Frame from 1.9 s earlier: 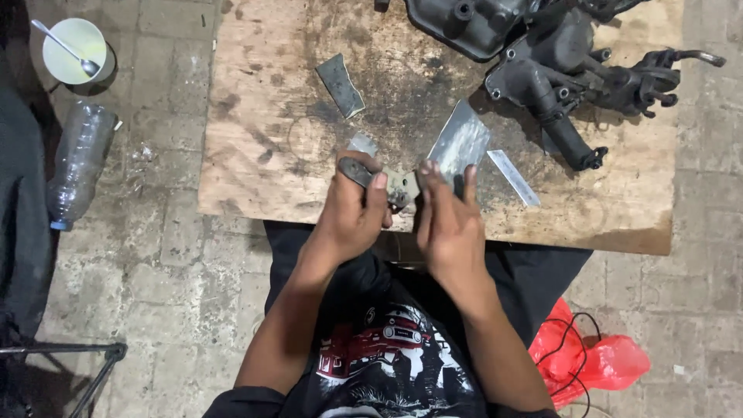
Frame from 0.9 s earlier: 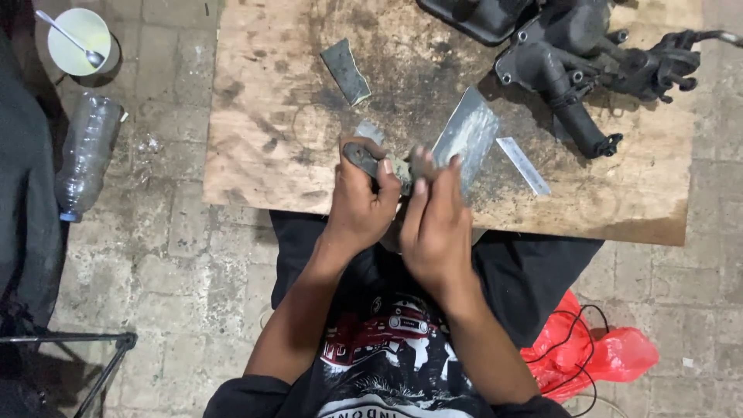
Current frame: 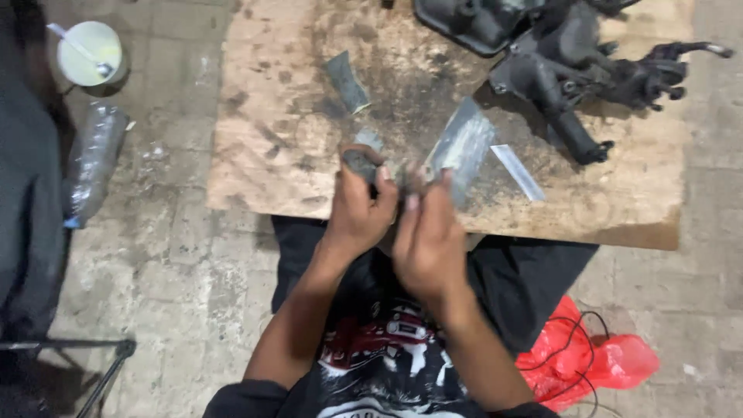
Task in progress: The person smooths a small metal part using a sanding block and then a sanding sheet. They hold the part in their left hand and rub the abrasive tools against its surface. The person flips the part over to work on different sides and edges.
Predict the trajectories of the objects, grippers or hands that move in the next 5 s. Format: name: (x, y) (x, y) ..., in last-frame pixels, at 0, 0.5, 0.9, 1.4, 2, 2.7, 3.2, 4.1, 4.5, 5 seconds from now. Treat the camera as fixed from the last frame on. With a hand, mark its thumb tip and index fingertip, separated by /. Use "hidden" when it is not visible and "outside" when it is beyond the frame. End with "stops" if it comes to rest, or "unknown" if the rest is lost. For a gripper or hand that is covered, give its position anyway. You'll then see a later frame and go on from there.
yellow-backed sandpaper piece: (413, 178) (427, 171) (412, 174) (420, 170) (418, 168) (409, 174) (413, 164) (415, 150) (412, 159) (411, 161)
left hand: (380, 168)/(379, 158) (378, 170)/(379, 160) (377, 167)/(375, 156) (374, 163)/(377, 157) (378, 165)/(375, 154) (373, 161)/(374, 154) (379, 159)/(378, 149) (377, 157)/(373, 148) (374, 156)/(369, 146) (368, 160)/(366, 152)
right hand: (406, 197)/(407, 188) (422, 180)/(420, 177) (416, 199)/(412, 192) (420, 184)/(422, 173) (407, 179)/(407, 177) (408, 186)/(406, 183) (405, 180)/(405, 167) (411, 167)/(412, 150) (406, 185)/(404, 161) (407, 183)/(410, 158)

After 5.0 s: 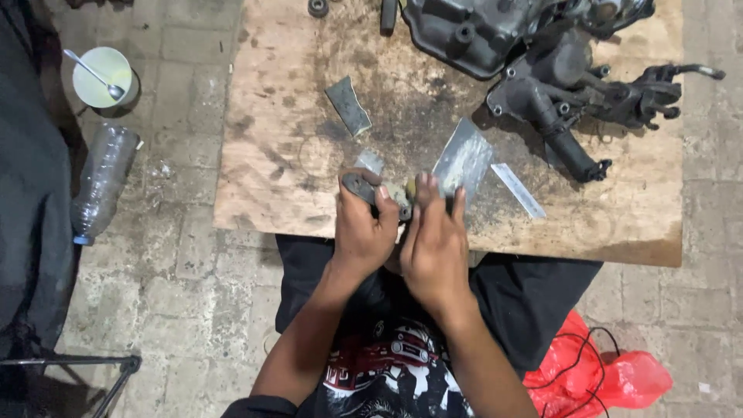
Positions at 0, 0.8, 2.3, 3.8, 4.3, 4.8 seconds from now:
yellow-backed sandpaper piece: (419, 188) (422, 181) (495, 172) (427, 239) (411, 237) (412, 238)
left hand: (379, 188)/(376, 180) (383, 189)/(379, 180) (375, 190)/(380, 186) (354, 181)/(358, 173) (355, 183)/(361, 174) (354, 188)/(361, 182)
right hand: (416, 209)/(418, 185) (418, 200)/(419, 173) (506, 184)/(504, 176) (436, 235)/(410, 204) (424, 238)/(398, 197) (429, 246)/(400, 199)

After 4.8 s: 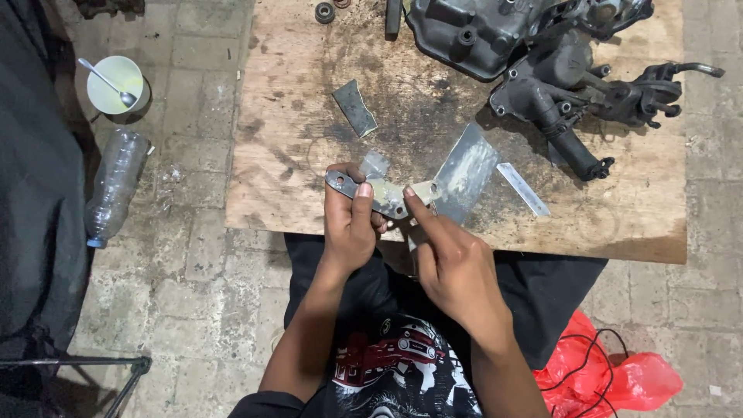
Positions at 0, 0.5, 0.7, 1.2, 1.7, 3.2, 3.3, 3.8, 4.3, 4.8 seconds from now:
yellow-backed sandpaper piece: (416, 236) (435, 232) (417, 242) (460, 185) (427, 197) (416, 199) (426, 189) (421, 191) (414, 195) (414, 192)
left hand: (358, 186)/(366, 181) (353, 186)/(360, 181) (354, 185)/(362, 180) (372, 186)/(378, 183) (385, 202)/(389, 184) (384, 196)/(384, 183) (393, 199)/(387, 183) (383, 201)/(384, 185) stops
right hand: (432, 243)/(404, 198) (450, 236)/(426, 193) (431, 247)/(403, 206) (463, 189)/(467, 175) (434, 207)/(432, 178) (425, 217)/(415, 216) (435, 204)/(427, 207) (427, 211)/(418, 202) (416, 210)/(404, 211) (417, 211)/(408, 207)

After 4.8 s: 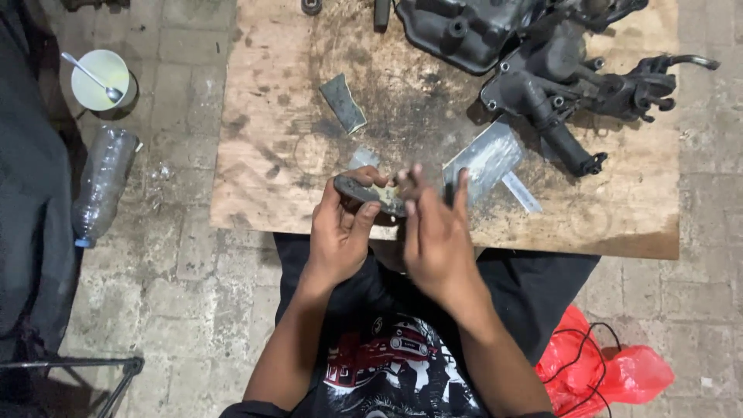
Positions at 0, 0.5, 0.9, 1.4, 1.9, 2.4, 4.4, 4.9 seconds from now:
yellow-backed sandpaper piece: (407, 186) (414, 176) (403, 189) (404, 182) (412, 174) (418, 168) (422, 174) (422, 174)
left hand: (373, 197)/(374, 181) (370, 198)/(373, 181) (365, 195)/(368, 179) (371, 196)/(374, 178) (374, 196)/(377, 180) (371, 196)/(374, 180) (371, 214)/(365, 186) (382, 223)/(375, 196)
right hand: (411, 205)/(401, 202) (417, 192)/(407, 184) (406, 212)/(398, 205) (409, 202)/(397, 189) (417, 191)/(408, 179) (426, 186)/(415, 181) (457, 16)/(453, 7) unknown

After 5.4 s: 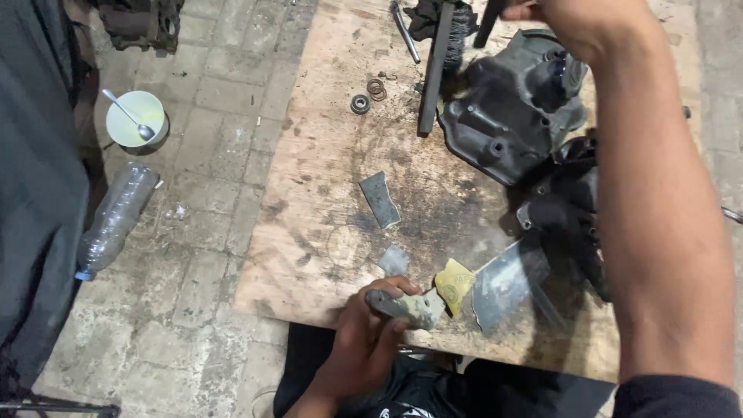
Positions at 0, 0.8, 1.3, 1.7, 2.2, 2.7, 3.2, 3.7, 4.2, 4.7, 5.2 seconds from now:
angled metal bracket with holes: (409, 309) (401, 298) (403, 296) (403, 297) (404, 296) (398, 297) (395, 297) (394, 304) (395, 313) (398, 309) (396, 304)
yellow-backed sandpaper piece: (454, 283) (454, 283) (454, 283) (454, 283) (454, 283) (454, 283) (464, 263) (467, 264) (472, 261) (457, 298) (426, 354)
dark rectangular sanding block: (490, 20) (514, 239) (518, 252) (499, 292) (503, 280) (483, 304) (454, 298) (477, 252) (432, 193) stops
left hand: (407, 323)/(401, 302) (393, 302)/(394, 280) (388, 297)/(393, 277) (391, 299)/(394, 281) (389, 298)/(393, 278) (387, 301)/(390, 280) (386, 301)/(387, 283) (384, 306)/(387, 284) (387, 322)/(386, 297) (378, 306)/(385, 293) (375, 298)/(383, 284)
right hand: (512, 8)/outside (514, 231)/(523, 203) (503, 242)/(520, 231) (502, 263)/(519, 284) (497, 269)/(531, 231) (471, 282)/(474, 275) (448, 312)/(438, 300) (471, 268)/(463, 260) (474, 268)/(482, 234) (473, 337)/(454, 289) (434, 374)/(413, 328)

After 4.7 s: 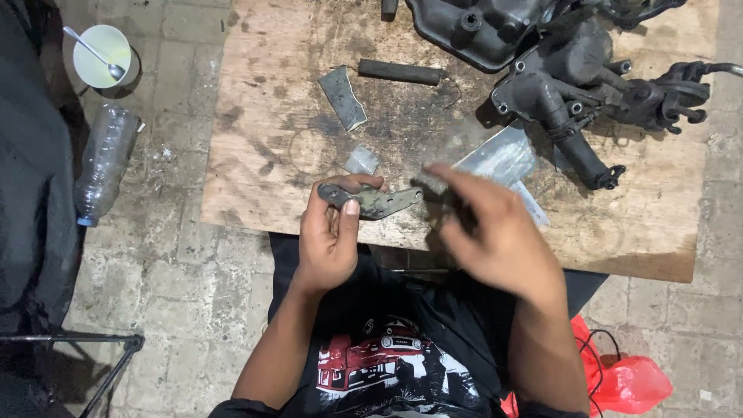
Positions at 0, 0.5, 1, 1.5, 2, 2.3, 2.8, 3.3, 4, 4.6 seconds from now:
angled metal bracket with holes: (371, 201) (369, 196) (364, 219) (367, 227) (361, 227) (359, 226) (367, 220) stops
yellow-backed sandpaper piece: (431, 185) (406, 246) (385, 223) (396, 213) (379, 214) (378, 213) (403, 208) (394, 191) (392, 208) (394, 199)
left hand: (350, 198)/(359, 187) (347, 190)/(355, 178) (337, 190)/(352, 207) (318, 192)/(338, 215) (324, 193)/(341, 217) (321, 189)/(340, 213) (326, 178)/(341, 206) (327, 182)/(329, 211) stops
right hand: (452, 225)/(429, 178) (415, 266)/(395, 227) (389, 211)/(393, 211) (399, 194)/(406, 205) (380, 207)/(384, 216) (376, 205)/(383, 217) (405, 188)/(407, 197) (385, 207)/(389, 201) (384, 257)/(401, 206) (399, 252)/(407, 192)

